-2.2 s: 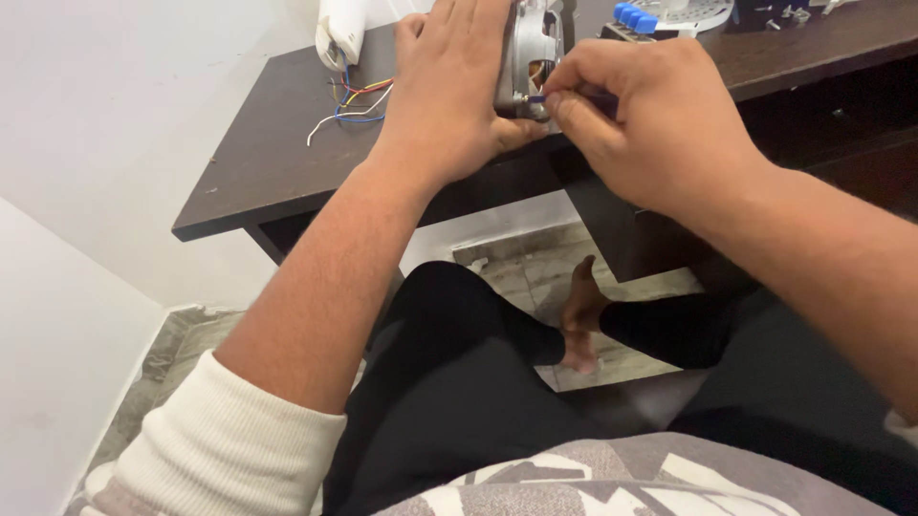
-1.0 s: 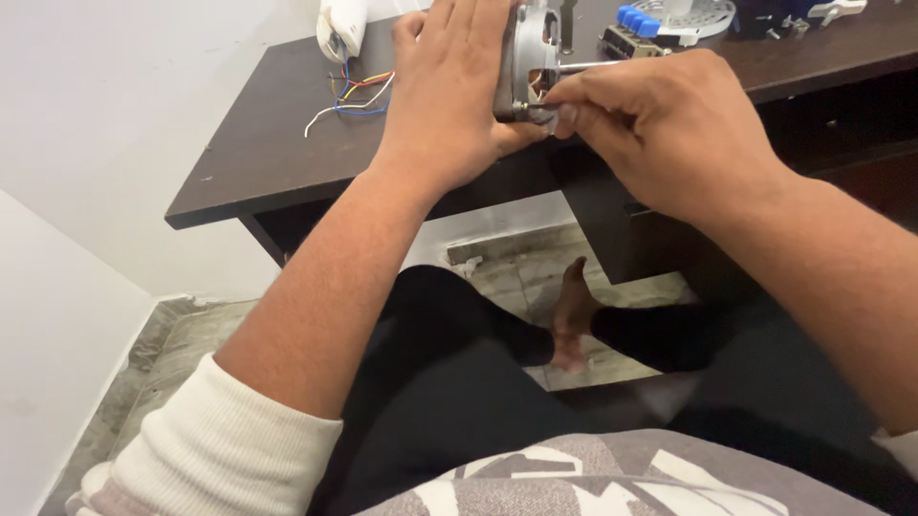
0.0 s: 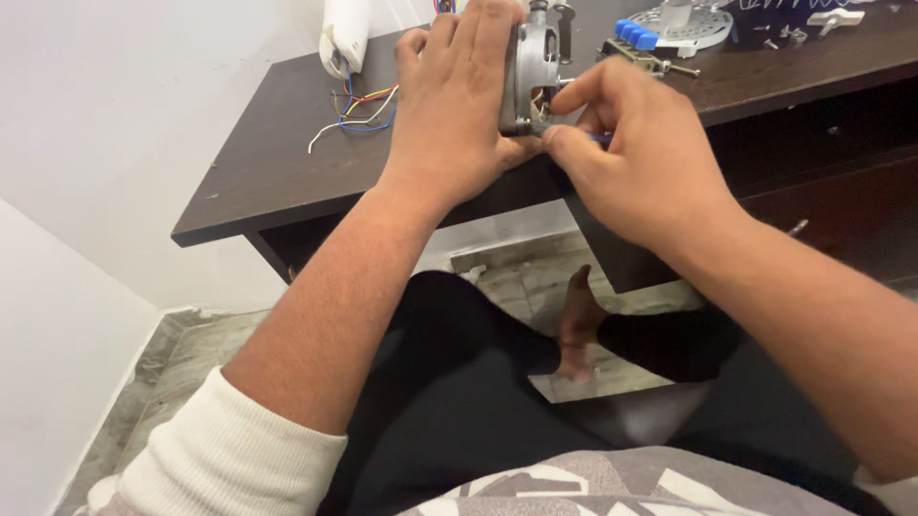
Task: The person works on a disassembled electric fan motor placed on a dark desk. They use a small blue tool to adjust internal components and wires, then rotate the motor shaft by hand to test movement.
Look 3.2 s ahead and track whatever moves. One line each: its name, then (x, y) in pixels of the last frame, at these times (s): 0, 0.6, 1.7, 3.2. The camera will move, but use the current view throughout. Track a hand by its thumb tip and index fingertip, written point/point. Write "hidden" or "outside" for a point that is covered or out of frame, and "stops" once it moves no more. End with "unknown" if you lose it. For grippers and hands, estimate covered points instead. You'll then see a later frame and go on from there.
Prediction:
silver electric fan motor: (529, 72) (530, 69) (531, 71) (495, 67)
small blue screwdriver: (571, 130) (540, 120) hidden (592, 97)
motor housing screw: (521, 120) (520, 118) (521, 121) (487, 94)
left hand: (545, 143)/(517, 10) (548, 136)/(518, 5) (536, 136)/(519, 13) (525, 132)/(473, 9)
right hand: (562, 133)/(570, 122) (550, 117)/(551, 131) (546, 118)/(543, 128) (600, 42)/(597, 50)

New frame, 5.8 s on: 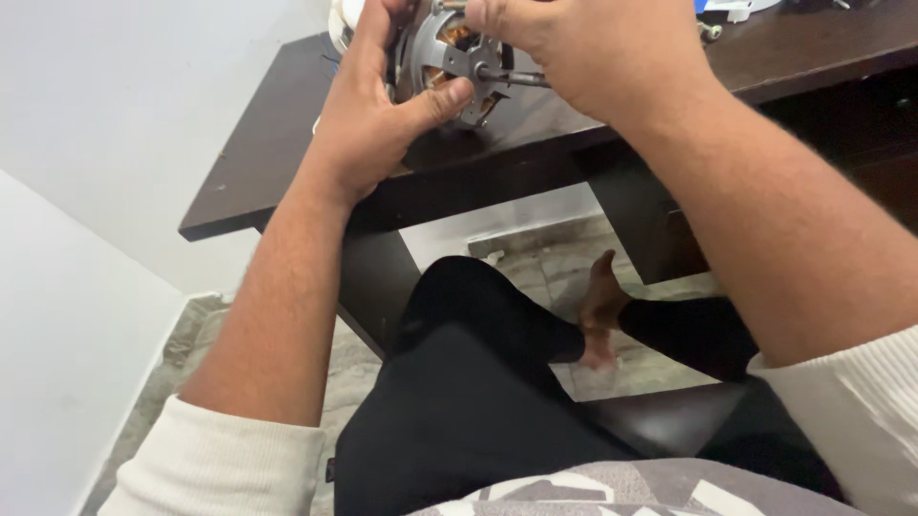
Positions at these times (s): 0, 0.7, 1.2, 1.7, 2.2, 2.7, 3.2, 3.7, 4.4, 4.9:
silver electric fan motor: (450, 63) (445, 63) (448, 52) (447, 61) (442, 85) (445, 83) (448, 80) (439, 37) (453, 54) (457, 62)
long metal bolt: hidden hidden outside (549, 169) (589, 264) (580, 355) hidden hidden outside (479, 10)
motor housing screw: hidden hidden (443, 98) (447, 104) hidden hidden hidden hidden (461, 102) (460, 111)
left hand: (469, 97)/(428, 1) (471, 97)/outside (496, 97)/outside (496, 103)/outside (494, 101)/(447, 67) unknown

